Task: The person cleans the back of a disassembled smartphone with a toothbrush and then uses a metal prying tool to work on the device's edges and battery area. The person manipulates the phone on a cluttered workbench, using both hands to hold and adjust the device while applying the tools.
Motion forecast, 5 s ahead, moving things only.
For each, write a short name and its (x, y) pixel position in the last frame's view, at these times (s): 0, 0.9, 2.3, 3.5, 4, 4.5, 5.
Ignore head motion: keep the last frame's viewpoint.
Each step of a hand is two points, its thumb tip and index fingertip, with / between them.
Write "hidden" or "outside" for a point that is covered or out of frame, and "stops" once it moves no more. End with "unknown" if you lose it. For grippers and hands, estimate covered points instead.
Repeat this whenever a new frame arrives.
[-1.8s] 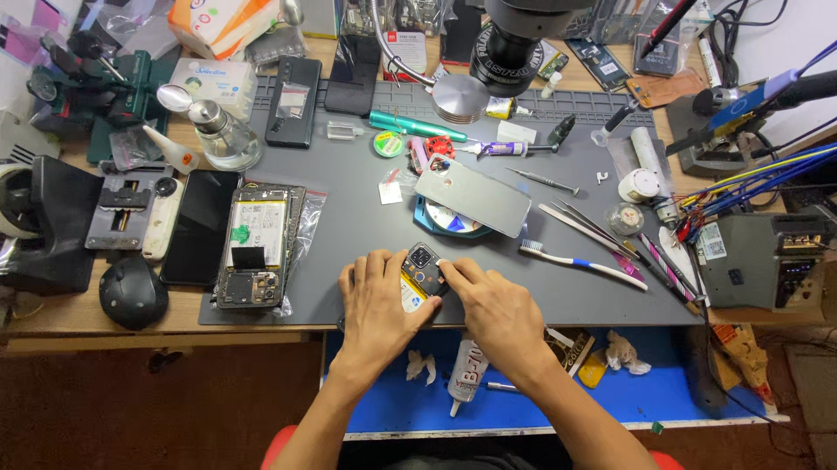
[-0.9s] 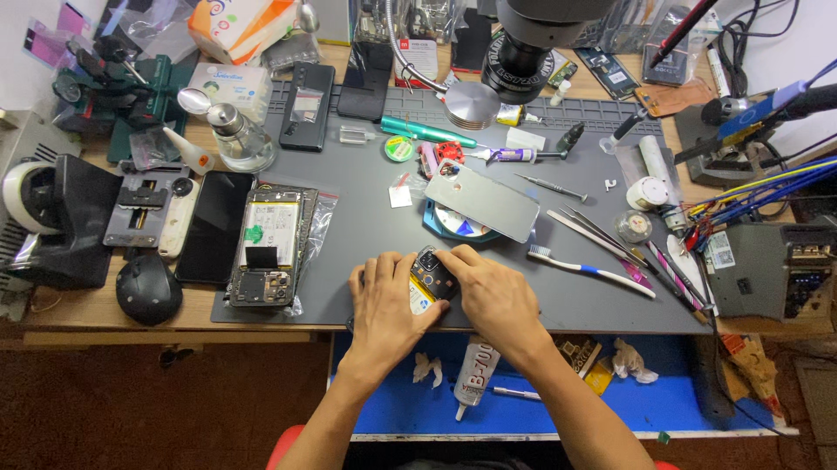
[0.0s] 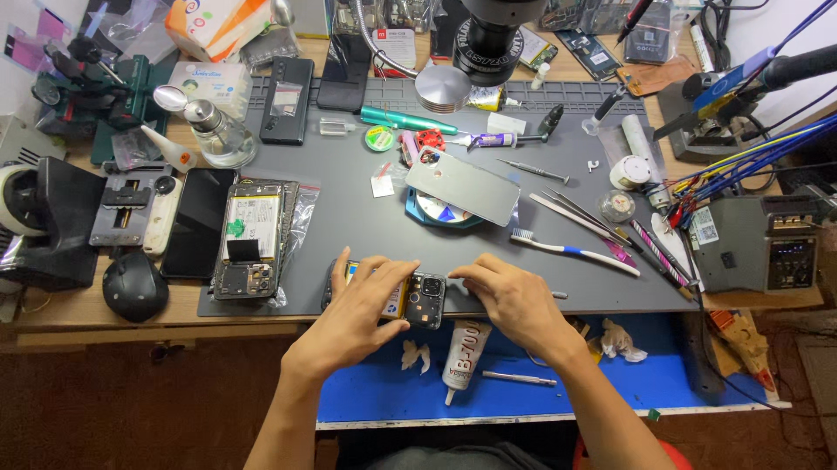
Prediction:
thin metal prying tool: (505, 286) (513, 277) (521, 281) (516, 286) (504, 279) (489, 272) (490, 274)
left hand: (404, 330)/(418, 267) (415, 329)/(418, 263) (416, 330)/(413, 262) (418, 335)/(414, 261) (364, 327)/(352, 253) (358, 322)/(346, 253) (358, 323)/(345, 252)
right hand: (467, 284)/(450, 278) (457, 279)/(446, 276) (462, 275)/(453, 278) (454, 278)/(451, 278) (455, 282)/(444, 278) (439, 277)/(425, 278) (441, 278)/(425, 278)

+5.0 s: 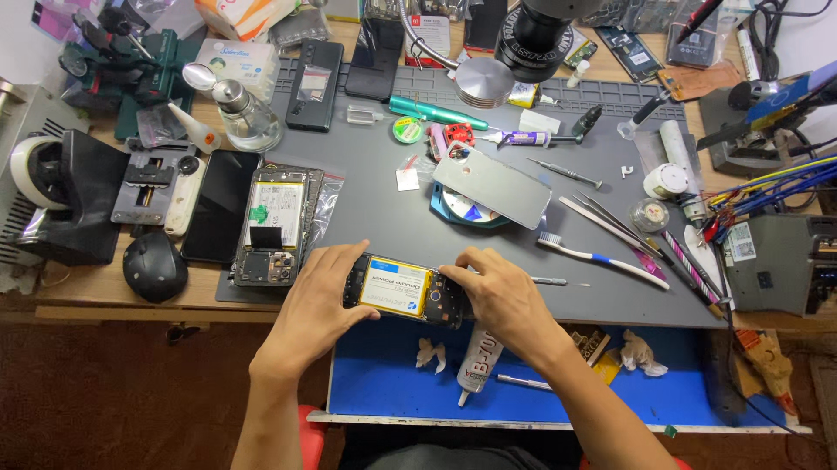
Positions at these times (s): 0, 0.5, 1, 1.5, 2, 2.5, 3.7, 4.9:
opened smartphone with yellow-edged battery: (403, 290) (401, 288) (412, 291) (416, 294) (416, 322) (424, 321) (404, 270) (388, 255)
thin metal prying tool: (515, 277) (501, 278) (506, 317) (522, 326) (526, 364) (521, 367) (501, 283) hidden
left hand: (377, 317)/(368, 245) (379, 318)/(370, 245) (380, 310)/(367, 243) (379, 291)/(365, 238) (396, 279)/(397, 271) (412, 285)/(410, 268) (411, 269)/(407, 247) (411, 257)/(399, 237)
right hand: (464, 277)/(447, 277) (456, 278)/(441, 274) (468, 301)/(450, 277) (480, 321)/(462, 290) (470, 344)/(467, 310) (445, 322)/(462, 293) (491, 286)/(481, 242) (438, 289)/(428, 264)

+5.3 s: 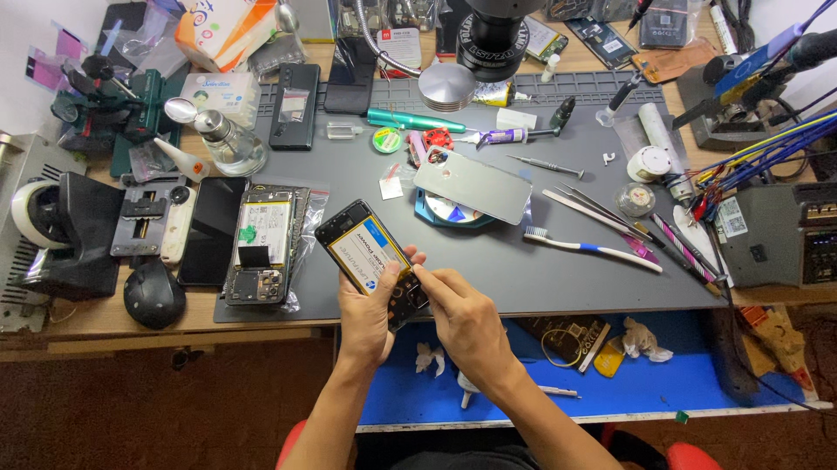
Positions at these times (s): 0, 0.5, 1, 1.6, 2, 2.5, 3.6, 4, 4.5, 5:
opened smartphone with yellow-edged battery: (374, 262) (377, 263) (377, 263) (380, 264) (378, 264) (381, 264) (379, 272) stops
thin metal prying tool: hidden hidden hidden hidden hidden hidden (460, 271) (459, 276) (452, 304) (446, 304)
right hand: (425, 294)/(414, 269) (431, 297)/(416, 271) (426, 282)/(411, 261) (430, 291)/(418, 266) (424, 287)/(411, 261) (438, 300)/(420, 277) (442, 252)/(430, 233) (426, 255)/(420, 237) (423, 284)/(408, 265) (421, 279)/(408, 261)

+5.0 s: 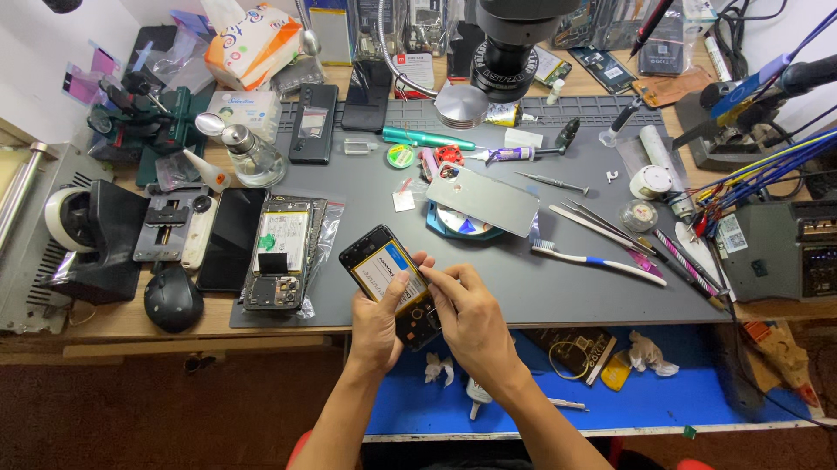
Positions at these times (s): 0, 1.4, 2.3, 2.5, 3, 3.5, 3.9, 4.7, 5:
opened smartphone with yellow-edged battery: (392, 285) (397, 290) (412, 320) stops
thin metal prying tool: (458, 311) hidden hidden hidden (531, 320) (525, 315) (526, 306) (502, 289) (499, 288)
left hand: (411, 273)/(409, 256) (419, 267)/(412, 276) (424, 297)/(417, 271) (429, 301)/(421, 260) (429, 298)/(419, 254) (429, 303)/(418, 259) (430, 300)/(419, 260) (430, 301)/(418, 270) (431, 302)/(418, 270)
right hand: (434, 286)/(421, 269) (424, 276)/(409, 250) (492, 288)/(478, 273) (483, 295)/(469, 284) (480, 304)/(465, 294) (476, 297)/(459, 287) (476, 291)/(459, 290) (465, 283)/(453, 291) (463, 281)/(451, 290)

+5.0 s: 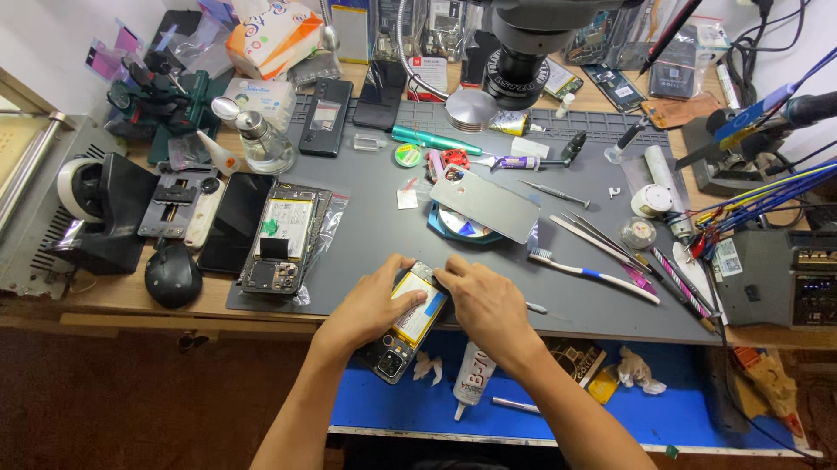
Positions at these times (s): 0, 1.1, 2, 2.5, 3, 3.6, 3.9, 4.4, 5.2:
thin metal prying tool: (493, 292) (494, 289) (522, 317) (528, 287) (527, 283) (519, 287) (522, 287) stops
right hand: (458, 283)/(445, 291) (462, 286)/(451, 293) (474, 299)/(461, 296) (466, 287)/(465, 287) stops

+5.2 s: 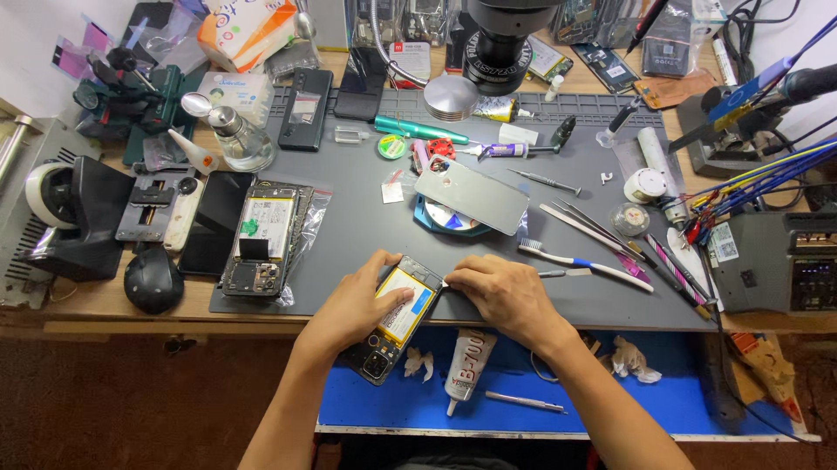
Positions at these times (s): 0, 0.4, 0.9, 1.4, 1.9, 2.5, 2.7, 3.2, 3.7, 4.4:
opened smartphone with yellow-edged battery: (396, 319) (395, 318) (395, 318) (396, 318) (395, 318) (418, 362) (422, 329) (374, 264) (362, 259) (376, 250)
thin metal prying tool: (517, 277) (515, 273) (514, 268) (512, 268) (497, 281) (498, 293) (499, 297) (500, 308) (477, 310) (502, 278)
left hand: (411, 298)/(402, 263) (412, 298)/(403, 263) (411, 300)/(401, 264) (410, 297)/(401, 262) (409, 296)/(394, 268) (432, 345)/(445, 297) (297, 276)/(398, 257) (409, 281)/(390, 238) (390, 268)/(374, 237) (398, 254)/(392, 234)
right hand: (453, 281)/(452, 285) (451, 279)/(451, 283) (450, 277)/(449, 279) (450, 278)/(448, 280) (429, 269)/(434, 250) (458, 303)/(453, 302) (491, 284)/(476, 269) (467, 299)/(474, 302) (451, 302)/(442, 289) (441, 279)/(442, 282)

